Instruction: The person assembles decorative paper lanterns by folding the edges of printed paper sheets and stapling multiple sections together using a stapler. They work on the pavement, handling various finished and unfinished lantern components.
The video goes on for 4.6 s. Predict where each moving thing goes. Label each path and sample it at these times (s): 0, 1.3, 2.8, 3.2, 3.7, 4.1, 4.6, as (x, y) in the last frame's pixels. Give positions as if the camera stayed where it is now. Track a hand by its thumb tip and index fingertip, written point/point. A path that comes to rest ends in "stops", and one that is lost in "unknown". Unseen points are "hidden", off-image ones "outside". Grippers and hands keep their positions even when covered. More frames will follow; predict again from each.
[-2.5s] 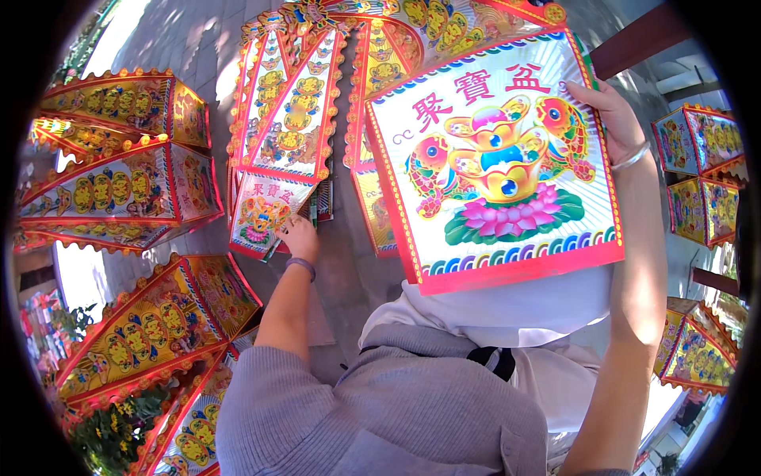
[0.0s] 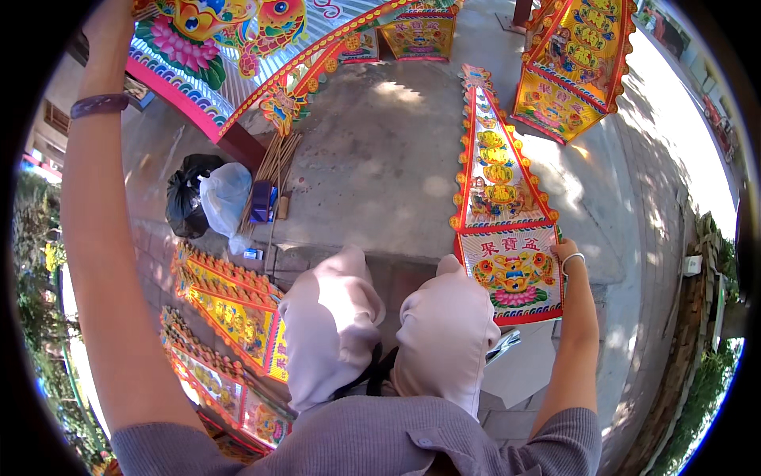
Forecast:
printed paper lantern section: (502, 208) (506, 207) (410, 173) (360, 160) (289, 107) (234, 113) (398, 158)
printed paper lantern section: (268, 48) (363, 195) (307, 207) (435, 263) (263, 244) (179, 221) (411, 181)
right hand: (553, 249)/(556, 246) (463, 272)/(486, 245) (343, 165)/(356, 169) (404, 144)/(419, 142) (369, 122)/(375, 126) (319, 155)/(321, 163) (424, 178)/(412, 180)

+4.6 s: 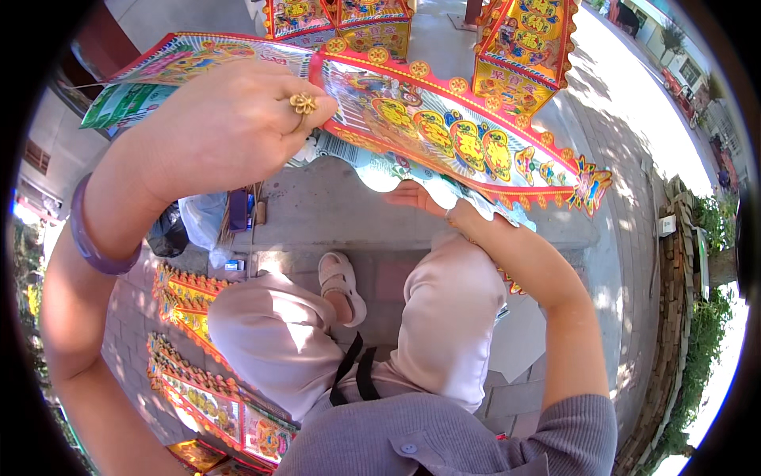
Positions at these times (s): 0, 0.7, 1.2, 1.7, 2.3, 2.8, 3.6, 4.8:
printed paper lantern section: (380, 113) (415, 125) (405, 115) (392, 115) (387, 124) (392, 131) (379, 136) (375, 141)
printed paper lantern section: (380, 169) (280, 189) (276, 159) (270, 176) (270, 176) (301, 182) (292, 178) (290, 183)
left hand: (286, 130)/(319, 104) (356, 179)/(370, 161) (347, 181)/(360, 164) (346, 179)/(356, 167) (360, 205)/(360, 204) (340, 190)/(344, 189) (341, 185)/(343, 184) (340, 181)/(340, 181)
right hand: (395, 158)/(383, 164) (451, 161)/(454, 153) (513, 139)/(516, 139) (476, 175)/(457, 179) (383, 166)/(382, 169) (390, 170)/(388, 176) (367, 180)/(367, 184) (364, 187)/(366, 193)

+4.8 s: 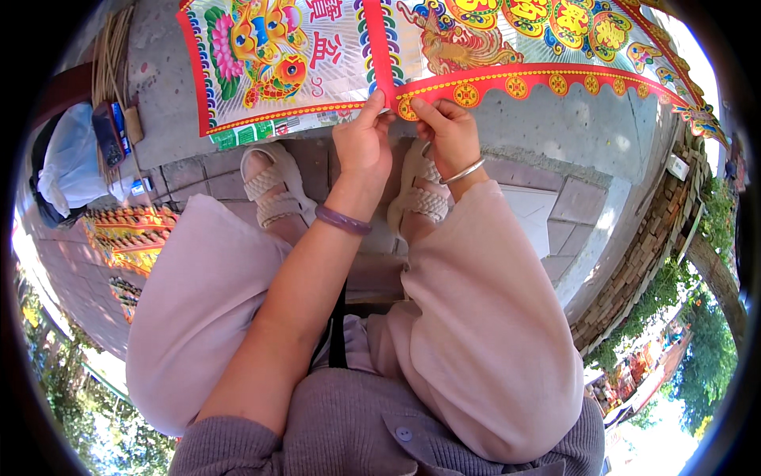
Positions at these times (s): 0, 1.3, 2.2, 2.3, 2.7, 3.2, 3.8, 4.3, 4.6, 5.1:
printed paper lantern section: (440, 30) (440, 36) (450, 38) (458, 43) (444, 43) (441, 30) (444, 29) (449, 28) (425, 12) (411, 11)
printed paper lantern section: (297, 125) (293, 127) (301, 124) (306, 122) (290, 125) (293, 123) (287, 123) (289, 118) (257, 90) (252, 82)
white plier stapler: hidden hidden hidden hidden (502, 224) (526, 197) (437, 140) (426, 129) (457, 114) (472, 107)
left hand: (377, 92)/(371, 85) (377, 93)/(369, 87) (397, 104)/(393, 98) (399, 102)/(395, 97) (389, 98)/(381, 90) (394, 100)/(387, 93) (398, 98)/(392, 94) (401, 96)/(397, 92) (352, 72)/(346, 67) (310, 73)/(313, 72)
right hand: (415, 103)/(417, 110) (413, 100)/(417, 108) (416, 101)/(417, 107) (425, 101)/(418, 106) (487, 219)/(510, 235) (498, 218)/(498, 207) (429, 185)/(438, 154) (417, 166)/(436, 149) (476, 143)/(486, 108) (504, 75)/(500, 74)

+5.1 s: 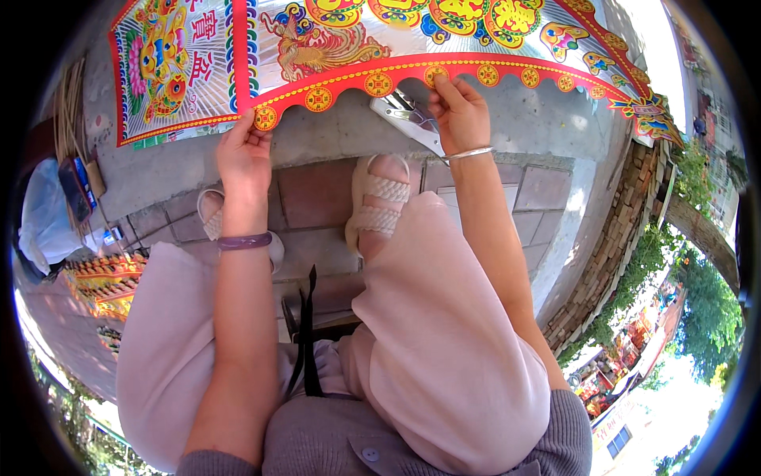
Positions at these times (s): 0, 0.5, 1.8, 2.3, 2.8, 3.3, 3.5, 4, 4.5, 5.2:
printed paper lantern section: (333, 30) (327, 43) (330, 49) (327, 49) (320, 55) (319, 57) (319, 49) outside outside outside
printed paper lantern section: (184, 136) (191, 144) (195, 147) (190, 140) (189, 141) (190, 142) (184, 137) (194, 125) (193, 109) (238, 79)
white plier stapler: (407, 120) (407, 120) (424, 124) (443, 149) (439, 143) (450, 121) (449, 118) (446, 137) (474, 141) (474, 141)
left hand: (244, 110)/(248, 108) (358, 109)/(362, 110) (406, 94)/(400, 91) (405, 93)/(399, 91) (402, 93)/(394, 88) (397, 96)/(392, 97) (397, 94)/(389, 92) (365, 95)/(361, 92) (329, 94)/(328, 95) (475, 104)/(465, 98)
right hand: (438, 78)/(434, 78) (432, 86)/(429, 87) (417, 123)/(443, 94) (435, 182)/(440, 164) (432, 178)/(431, 167) (438, 147)/(441, 147) (433, 145)/(440, 149) (449, 164)/(465, 131) (522, 109)/(510, 104) (519, 126)/(510, 125)

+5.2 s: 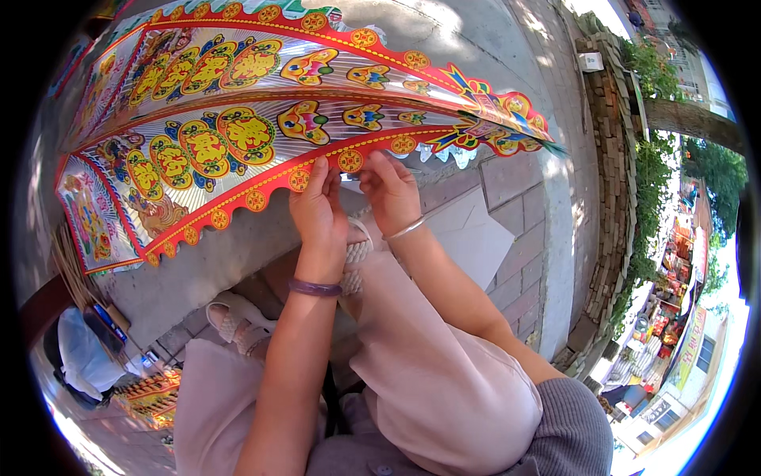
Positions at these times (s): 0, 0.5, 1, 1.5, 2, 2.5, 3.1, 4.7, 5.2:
printed paper lantern section: (184, 125) (185, 126) (190, 124) (196, 125) (190, 127) (189, 128) (191, 123) (200, 121) (204, 122)
printed paper lantern section: (121, 269) (117, 266) (121, 264) (125, 263) (124, 266) (122, 266) (125, 266) (128, 257) (135, 258)
white plier stapler: (343, 194) (343, 194) (366, 191) (388, 189) (416, 208) (411, 197) (407, 191) (380, 185) (427, 219)
left hand: (319, 160)/(313, 158) (346, 165)/(346, 161) (377, 148)/(373, 146) (376, 152)/(371, 150) (378, 153)/(369, 152) (377, 156)/(371, 154) (376, 154)/(370, 154) (422, 161)/(415, 156) (422, 159)/(414, 155)
right hand: (380, 151)/(372, 156) (408, 143)/(403, 148) (407, 151)/(399, 150) (383, 200)/(395, 169) (409, 246)/(410, 233) (403, 234)/(407, 220) (403, 227)/(414, 204) (417, 202)/(436, 171) (427, 237)/(436, 218)

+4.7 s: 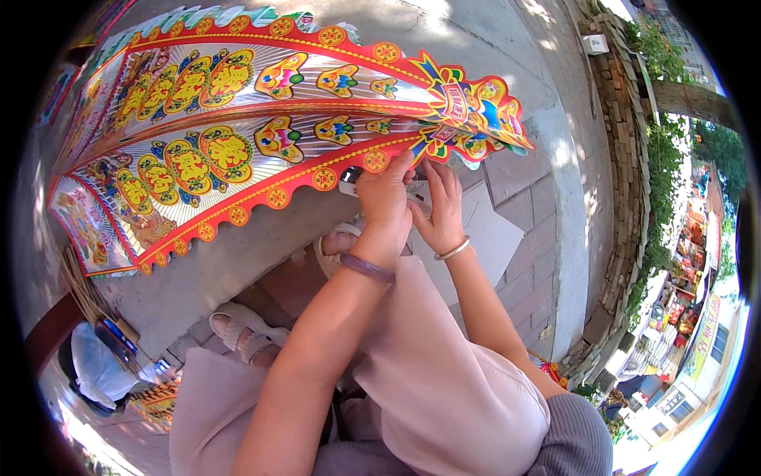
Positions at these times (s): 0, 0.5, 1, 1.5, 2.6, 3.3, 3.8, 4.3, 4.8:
printed paper lantern section: (172, 137) (176, 137) (180, 139) (181, 134) (160, 150) (155, 105) (154, 60) (114, 30) (83, 178)
printed paper lantern section: (117, 275) (122, 276) (123, 274) (124, 271) (157, 29) hidden (186, 177) (177, 105) (233, 91)
white plier stapler: (363, 182) (421, 215) (433, 189) (429, 182) (439, 263) stops
left hand: (407, 152)/(399, 148) (407, 151)/(398, 147) (407, 154)/(397, 149) (406, 153)/(399, 150) (305, 210)/(311, 204) (103, 374)/(101, 289) (133, 272)/(148, 256) (169, 230)/(171, 229) (266, 223)/(267, 220)
right hand: (407, 197)/(425, 162) (422, 234)/(432, 212) (424, 217)/(424, 216) (410, 209)/(421, 209) (320, 57)/(339, 49) (612, 279)/(650, 367) (389, 228)/(382, 220) (465, 47)/(457, 33) (293, 181)/(296, 174)

